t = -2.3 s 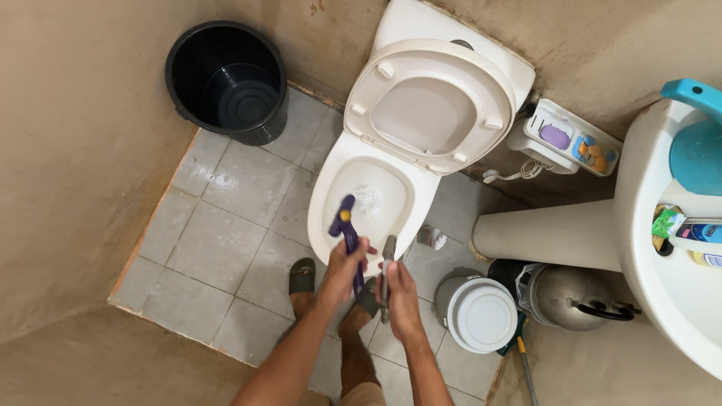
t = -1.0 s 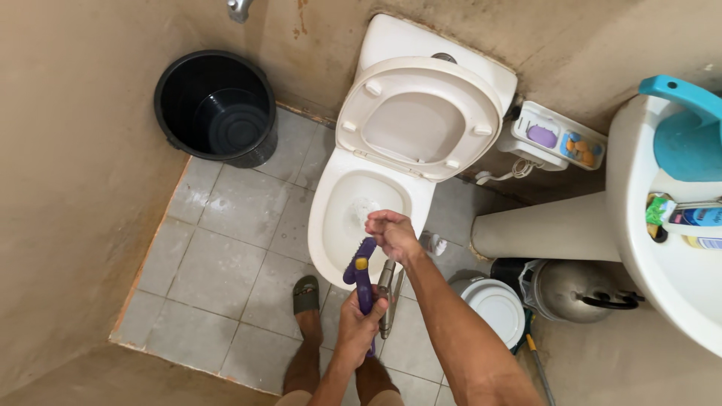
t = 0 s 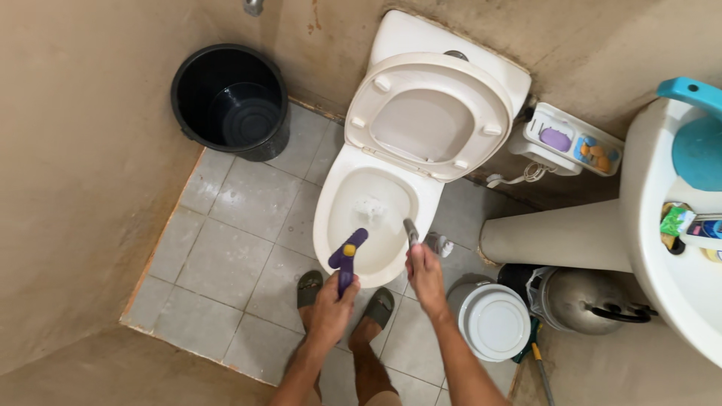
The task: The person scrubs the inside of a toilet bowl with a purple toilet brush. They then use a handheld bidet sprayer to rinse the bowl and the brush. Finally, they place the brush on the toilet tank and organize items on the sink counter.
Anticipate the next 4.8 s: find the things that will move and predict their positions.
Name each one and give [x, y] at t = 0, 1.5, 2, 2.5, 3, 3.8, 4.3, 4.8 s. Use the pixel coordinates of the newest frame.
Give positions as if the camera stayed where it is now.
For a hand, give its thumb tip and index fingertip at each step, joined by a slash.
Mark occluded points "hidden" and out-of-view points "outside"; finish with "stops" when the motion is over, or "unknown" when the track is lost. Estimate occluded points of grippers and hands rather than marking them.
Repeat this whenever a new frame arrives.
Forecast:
purple toilet brush: [345, 273] [317, 281] [330, 292] [340, 295] [348, 290] [335, 294] [322, 298] [327, 297]
metal handheld bidet sprayer: [413, 241] [371, 300] [373, 313] [448, 272] [443, 263] [410, 237] [388, 236] [414, 236]
left hand: [358, 281]/[357, 280] [330, 289]/[322, 278] [339, 306]/[332, 295] [352, 307]/[345, 295] [359, 304]/[352, 289] [346, 308]/[340, 294] [335, 310]/[329, 297] [341, 310]/[334, 295]
right hand: [414, 244]/[404, 259] [373, 301]/[378, 310] [376, 316]/[376, 319] [443, 283]/[440, 289] [442, 267]/[436, 279] [411, 241]/[407, 252] [393, 239]/[393, 242] [418, 240]/[417, 246]

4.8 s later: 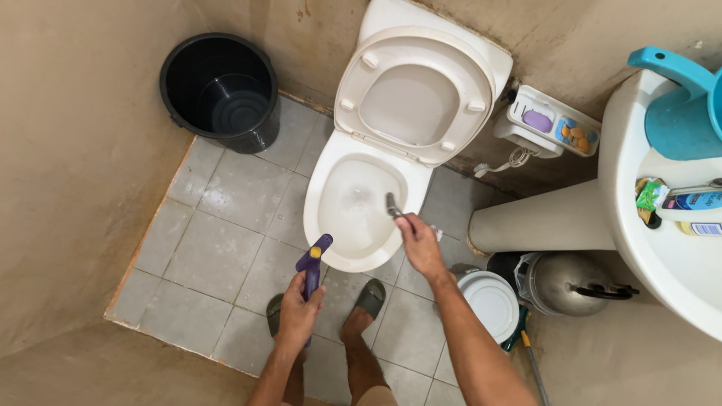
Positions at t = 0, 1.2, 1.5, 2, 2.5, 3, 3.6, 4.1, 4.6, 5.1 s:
purple toilet brush: [311, 275] [304, 284] [301, 284] [305, 280] [301, 274] [299, 269] [314, 251] [307, 243] [289, 235] [311, 237]
metal handheld bidet sprayer: [397, 213] [406, 258] [359, 274] [355, 238] [356, 251] [373, 200] [361, 241] [420, 241] [357, 272] [411, 225]
left hand: [325, 287]/[319, 275] [317, 296]/[311, 284] [314, 295]/[307, 283] [313, 289]/[313, 285] [311, 282]/[311, 279] [305, 275]/[311, 276] [313, 260]/[324, 263] [304, 249]/[316, 257] [286, 240]/[299, 248] [306, 246]/[317, 255]
right hand: [401, 217]/[401, 224] [403, 265]/[406, 271] [364, 276]/[366, 291] [363, 238]/[362, 256] [363, 246]/[365, 261] [371, 207]/[369, 222] [366, 242]/[369, 255] [422, 247]/[424, 253] [359, 272]/[364, 284] [410, 227]/[413, 233]

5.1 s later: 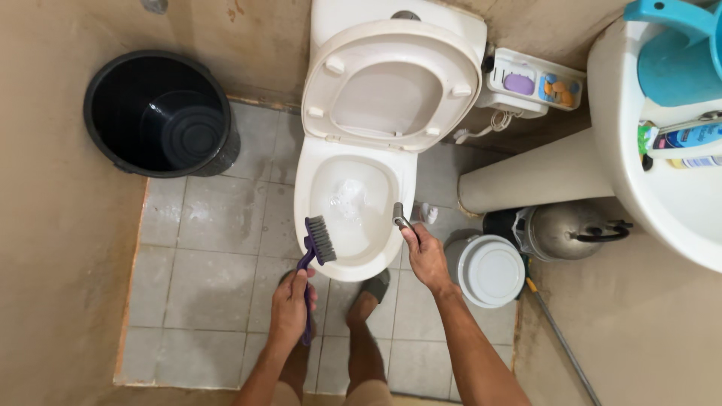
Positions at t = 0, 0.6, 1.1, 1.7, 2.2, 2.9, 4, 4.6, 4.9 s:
purple toilet brush: [306, 262] [314, 254] [310, 253] [302, 258] [299, 267] [331, 232] [321, 220] [295, 245] [300, 247]
metal handheld bidet sprayer: [405, 226] [420, 211] [424, 176] [440, 187] [415, 212] [396, 217] [399, 192] [344, 191] [344, 208]
left hand: [302, 273]/[316, 277] [312, 266]/[325, 269] [307, 267]/[323, 266] [299, 274]/[314, 272] [296, 281]/[312, 281] [333, 242]/[331, 239] [330, 234]/[324, 221] [301, 258]/[292, 247] [305, 260]/[297, 248]
right hand: [405, 229]/[407, 231] [418, 216]/[420, 215] [420, 184]/[424, 181] [439, 199]/[438, 197] [417, 217]/[417, 213] [394, 223]/[395, 223] [403, 200]/[404, 189] [345, 204]/[351, 194] [347, 214]/[354, 211]

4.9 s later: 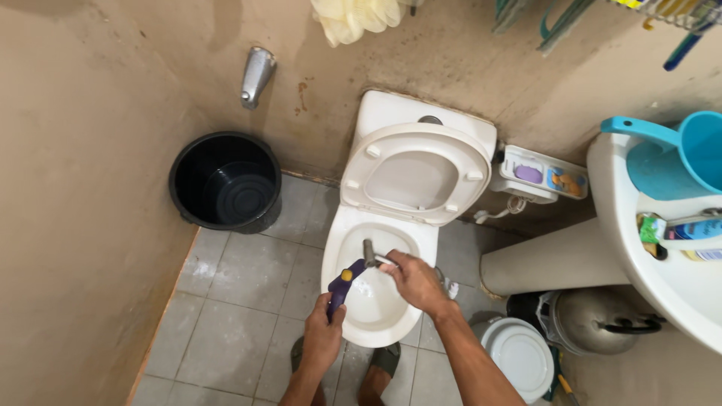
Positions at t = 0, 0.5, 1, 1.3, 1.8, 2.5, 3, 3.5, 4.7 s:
purple toilet brush: [338, 294] [340, 297] [317, 301] [326, 301] [346, 299] [324, 297] [324, 296] [320, 297] [359, 318]
metal handheld bidet sprayer: [380, 261] [428, 277] [367, 273] [404, 276] [423, 329] [373, 273] [444, 233] [458, 184] [448, 302]
white toilet seat: [413, 178] [413, 178] [413, 178] [413, 178] [413, 178] [413, 178] [413, 178] [408, 179] [388, 267]
left hand: [342, 306]/[335, 296] [344, 308]/[338, 299] [323, 314]/[318, 306] [331, 313]/[327, 306] [350, 311]/[347, 306] [329, 310]/[326, 303] [328, 312]/[326, 305] [325, 314]/[324, 306] [363, 329]/[357, 319]
right hand: [383, 265]/[388, 264] [426, 280]/[429, 280] [369, 277]/[374, 280] [405, 283]/[404, 281] [424, 330]/[427, 334] [375, 277]/[375, 283] [434, 221]/[438, 226] [455, 171]/[456, 176] [448, 305]/[441, 317]

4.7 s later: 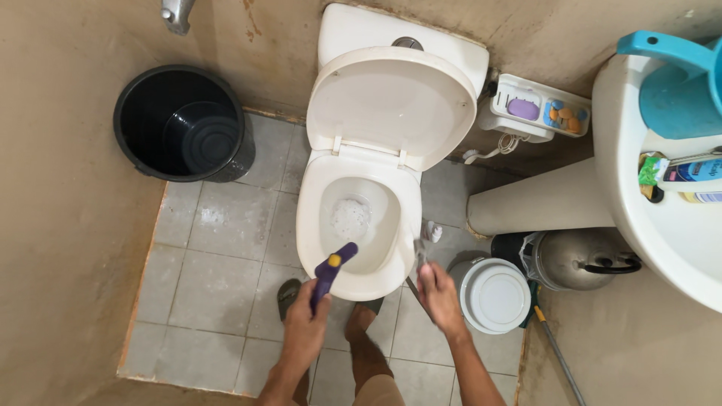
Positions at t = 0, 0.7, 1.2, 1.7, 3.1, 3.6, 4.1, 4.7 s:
purple toilet brush: [324, 282] [330, 267] [333, 273] [321, 280] [314, 284] [323, 283] [336, 285] [368, 261]
metal handheld bidet sprayer: [423, 262] [403, 215] [379, 212] [419, 222] [400, 314] [416, 293] [404, 306] [420, 298]
left hand: [327, 294]/[322, 282] [335, 282]/[327, 266] [335, 288]/[329, 273] [324, 295]/[319, 279] [317, 299]/[313, 286] [327, 300]/[323, 287] [341, 300]/[335, 288] [372, 265]/[365, 264]
right hand: [422, 265]/[415, 277] [398, 224]/[394, 233] [377, 217]/[376, 222] [419, 224]/[417, 237] [398, 315]/[396, 313] [414, 303]/[413, 299] [407, 308]/[406, 310] [422, 302]/[417, 307]

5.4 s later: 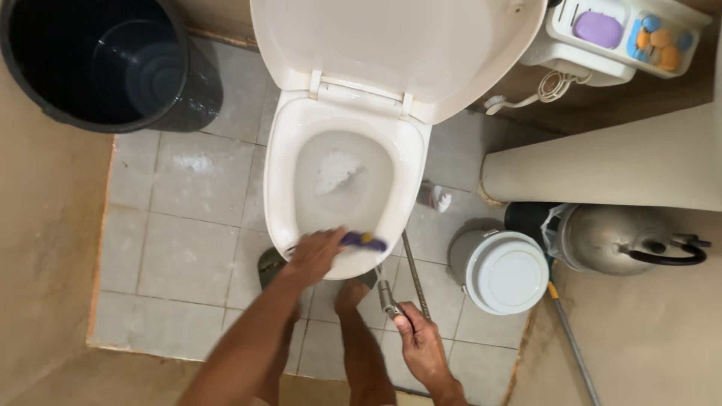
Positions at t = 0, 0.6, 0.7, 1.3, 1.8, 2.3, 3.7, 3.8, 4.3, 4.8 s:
purple toilet brush: [338, 241] [342, 244] [335, 245] [271, 289] [270, 340] [185, 353] [177, 321] [160, 318] [120, 247] [128, 145]
metal handheld bidet sprayer: [394, 310] [392, 318] [385, 318] [381, 328] [411, 269] [343, 260] outside hidden hidden outside
left hand: [345, 245]/[344, 231] [344, 248]/[342, 229] [342, 251]/[341, 230] [271, 306]/[261, 293] [271, 361]/[259, 341] [184, 389]/[176, 363] [196, 383]/[146, 332] [190, 386]/[136, 335] [142, 311]/[104, 261] [128, 190]/[111, 152]
right hand: [396, 318]/[395, 317] [394, 322]/[395, 316] [392, 325]/[392, 321] [382, 335]/[379, 324] [413, 277]/[417, 265] [337, 279]/[341, 260] outside unknown

